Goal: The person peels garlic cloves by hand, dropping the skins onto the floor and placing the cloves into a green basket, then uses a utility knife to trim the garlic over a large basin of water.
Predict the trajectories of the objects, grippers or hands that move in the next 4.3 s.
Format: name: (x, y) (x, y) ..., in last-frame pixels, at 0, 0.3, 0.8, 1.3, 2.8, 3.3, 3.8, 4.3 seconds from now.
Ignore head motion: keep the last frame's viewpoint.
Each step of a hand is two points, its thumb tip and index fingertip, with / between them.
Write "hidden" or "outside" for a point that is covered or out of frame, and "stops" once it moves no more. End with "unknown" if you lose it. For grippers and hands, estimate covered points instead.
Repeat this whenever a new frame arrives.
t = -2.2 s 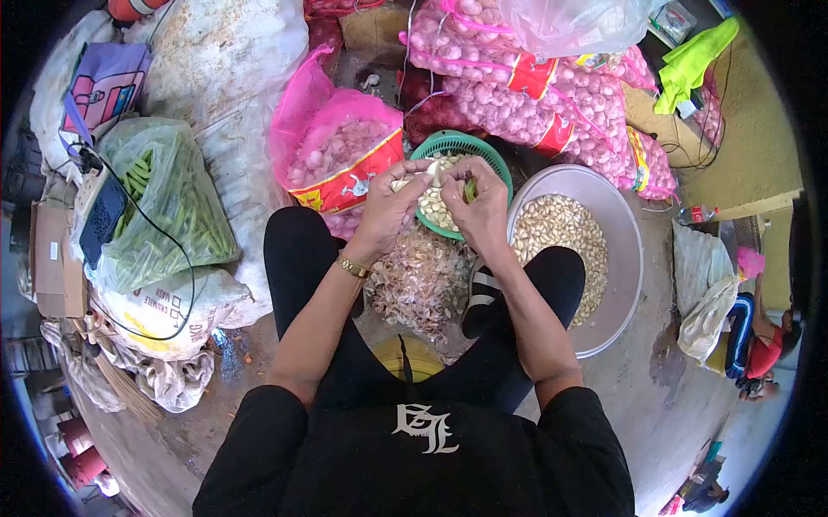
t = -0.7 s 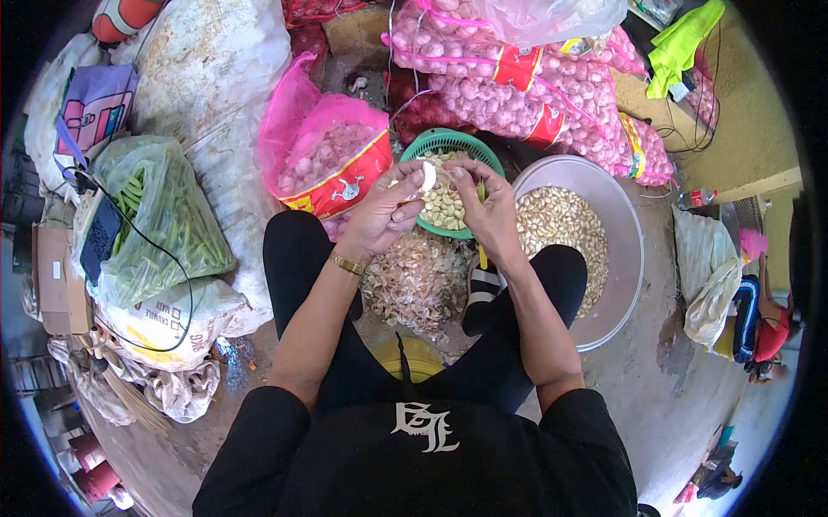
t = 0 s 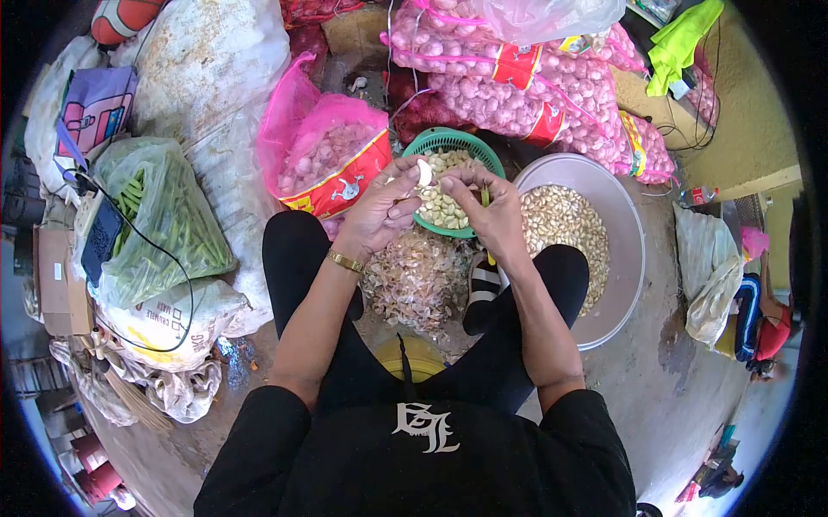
yellow utility knife: (485, 199) (476, 201) (503, 205) (519, 203) (472, 230) (450, 220) (466, 237) (464, 248)
white garlic clove: (424, 172) (430, 177) (433, 161) (461, 152) hidden hidden hidden hidden
left hand: (410, 170)/(422, 161) (419, 175)/(427, 167) (417, 156)/(429, 162) (440, 147)/(449, 152) (411, 179)/(417, 163) (395, 167)/(406, 160) (394, 169)/(405, 166) (401, 176)/(411, 172)
right hand: (446, 183)/(444, 185) (445, 193)/(446, 182) (464, 193)/(466, 194) (485, 185)/(484, 186) (432, 167)/(434, 172) (442, 165)/(434, 175) (427, 174)/(431, 184) (418, 182)/(424, 193)

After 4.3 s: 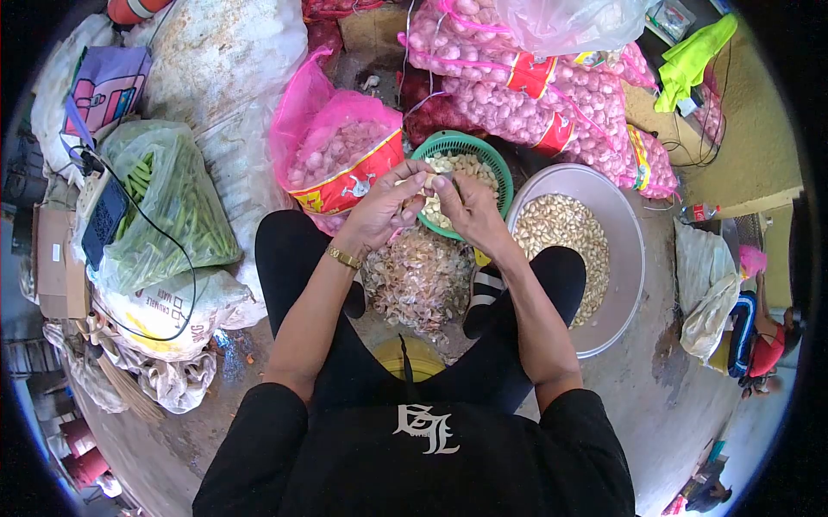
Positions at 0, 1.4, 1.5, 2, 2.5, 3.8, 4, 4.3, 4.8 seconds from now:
yellow utility knife: (477, 251) (459, 217) (461, 214) (459, 227) (485, 230) (472, 186) (461, 192) (454, 194) (449, 194)
white garlic clove: (431, 181) (410, 166) (411, 166) (430, 155) hidden hidden hidden hidden hidden
white garlic clove: hidden hidden hidden hidden hidden (424, 173) (425, 183) (422, 188) (423, 189)
left hand: (420, 176)/(429, 173) (402, 164)/(412, 160) (403, 163)/(415, 158) (419, 147)/(439, 146) (438, 143)/(461, 149) (412, 168)/(426, 170) (414, 172)/(427, 184) (414, 169)/(426, 183) (417, 171)/(427, 191)
right hand: (437, 183)/(441, 194) (441, 222)/(445, 211) (440, 220)/(444, 207) (442, 241)/(444, 218) (458, 234)/(469, 220) (438, 181)/(449, 174) (434, 187)/(449, 172) (430, 191)/(446, 187) (429, 194)/(441, 198)

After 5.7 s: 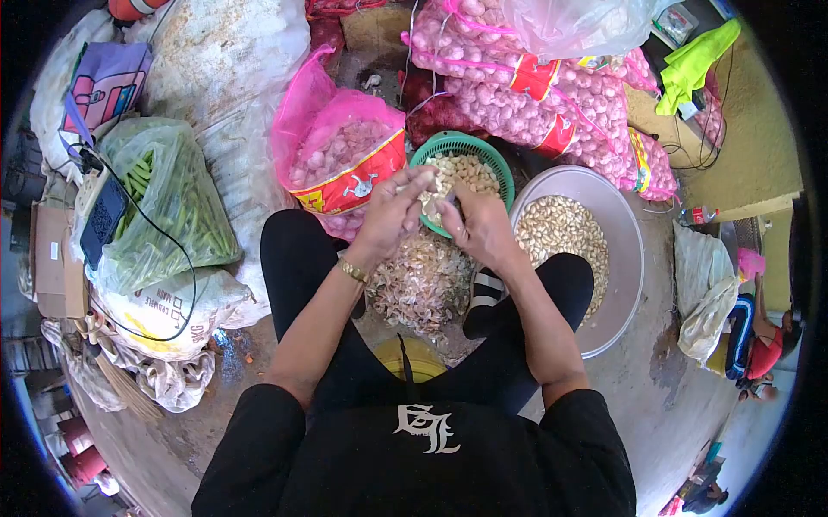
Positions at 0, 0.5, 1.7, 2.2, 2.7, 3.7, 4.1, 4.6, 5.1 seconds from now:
yellow utility knife: (458, 204) (472, 194) (471, 196) (464, 206) (471, 203) (474, 206) (472, 203) (464, 227) (458, 236)
white garlic clove: (433, 185) (441, 190) (445, 194) (449, 194) (445, 203) (448, 206) (446, 200) (420, 176) (419, 172)
left hand: (423, 176)/(435, 173) (427, 180)/(443, 181) (432, 185)/(447, 180) (438, 191)/(454, 186) (437, 195)/(456, 194) (447, 207)/(460, 190) (446, 210)/(451, 196) (416, 187)/(421, 167) (411, 181)/(426, 159)
right hand: (437, 207)/(451, 203) (449, 195)/(467, 185) (449, 197)/(460, 194) (442, 209)/(456, 200) (450, 207)/(463, 201) (457, 207)/(460, 201) (452, 204)/(462, 205) (445, 236)/(459, 224) (444, 246)/(442, 229)

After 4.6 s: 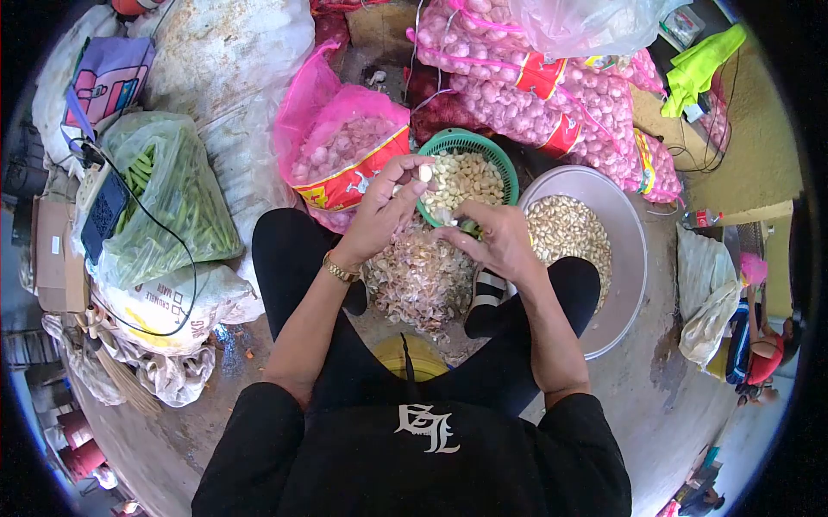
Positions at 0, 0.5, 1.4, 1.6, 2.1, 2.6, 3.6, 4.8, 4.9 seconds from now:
yellow utility knife: (468, 226) (462, 235) (465, 221) (490, 206) (486, 236) (490, 230) (491, 227) (484, 198) (485, 198)
white garlic clove: (424, 173) (424, 169) (420, 165) (432, 172) (450, 185) (447, 192) (448, 188) (446, 182) (446, 180)
left hand: (420, 184)/(425, 164) (415, 179)/(431, 157) (408, 172)/(425, 155) (418, 176)/(432, 168) (438, 184)/(447, 178) (444, 196)/(447, 184) (445, 193)/(447, 184) (430, 176)/(428, 177) (432, 177)/(432, 177)
right hand: (448, 235)/(463, 222) (448, 245)/(446, 227) (441, 228)/(459, 216) (450, 196)/(455, 181) (459, 185)/(454, 181) (454, 185)/(450, 182) (459, 187)/(454, 188) (449, 189)/(454, 175) (451, 189)/(456, 175)

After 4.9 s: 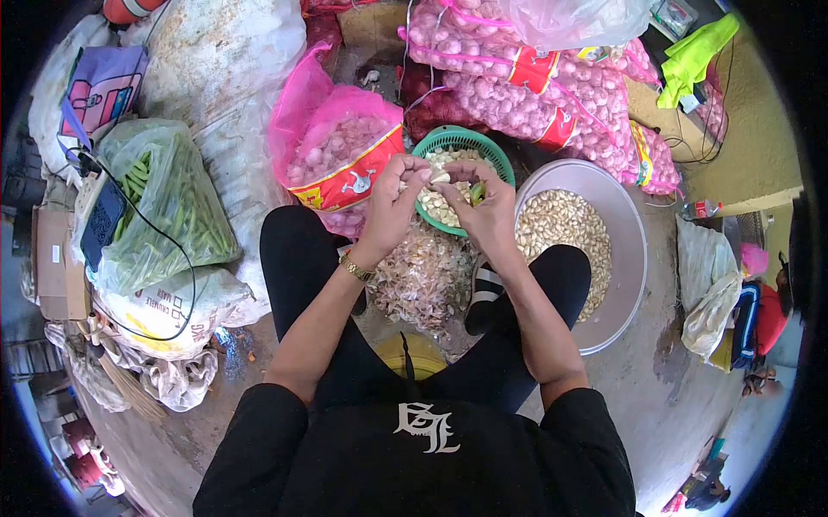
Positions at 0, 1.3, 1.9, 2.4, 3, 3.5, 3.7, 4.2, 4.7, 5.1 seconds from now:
yellow utility knife: (477, 194) (484, 205) (478, 207) (474, 217) (474, 221) (470, 219) (472, 219) (471, 220) (483, 211) (476, 212)
left hand: (425, 174)/(424, 174) (414, 188)/(399, 181) (409, 223)/(398, 213) (427, 187)/(429, 165) (433, 182)/(434, 162) (432, 183)/(432, 164) (428, 180)/(430, 160) (434, 186)/(434, 169) (440, 182)/(442, 164) (417, 164)/(422, 166)
right hand: (444, 185)/(448, 171) (442, 180)/(447, 172) (437, 181)/(437, 171) (438, 178)/(434, 166) (448, 173)/(440, 162) (447, 170)/(441, 160) (446, 170)/(436, 158) (447, 169)/(442, 161) stops

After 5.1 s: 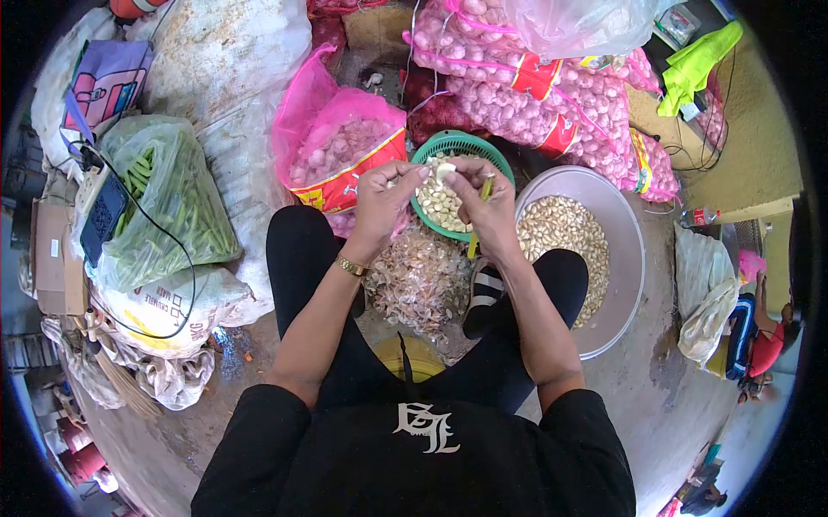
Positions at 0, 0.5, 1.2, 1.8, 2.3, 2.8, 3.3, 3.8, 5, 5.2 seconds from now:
yellow utility knife: (479, 217) (475, 219) (467, 197) (465, 210) (468, 229) (484, 251) (494, 259) hidden (487, 259) (486, 267)
white garlic clove: hidden hidden (395, 215) (412, 192) (409, 179) (435, 184) (441, 184) (447, 182) (413, 190) (412, 207)
left hand: (421, 168)/(427, 170) (421, 178)/(428, 178) (418, 241)/(411, 202) (408, 193)/(415, 194) (403, 186)/(405, 176) (428, 188)/(428, 176) (436, 190)/(436, 183) (444, 187)/(441, 179) (404, 199)/(419, 173) (400, 211)/(414, 185)
right hand: (447, 178)/(448, 169) (445, 177)/(444, 169) (431, 196)/(434, 183) (422, 193)/(425, 190) (449, 168)/(444, 195) (454, 175)/(446, 199) (455, 179)/(437, 205) (458, 180)/(454, 198) (436, 258)/(451, 243) (440, 265)/(452, 242)

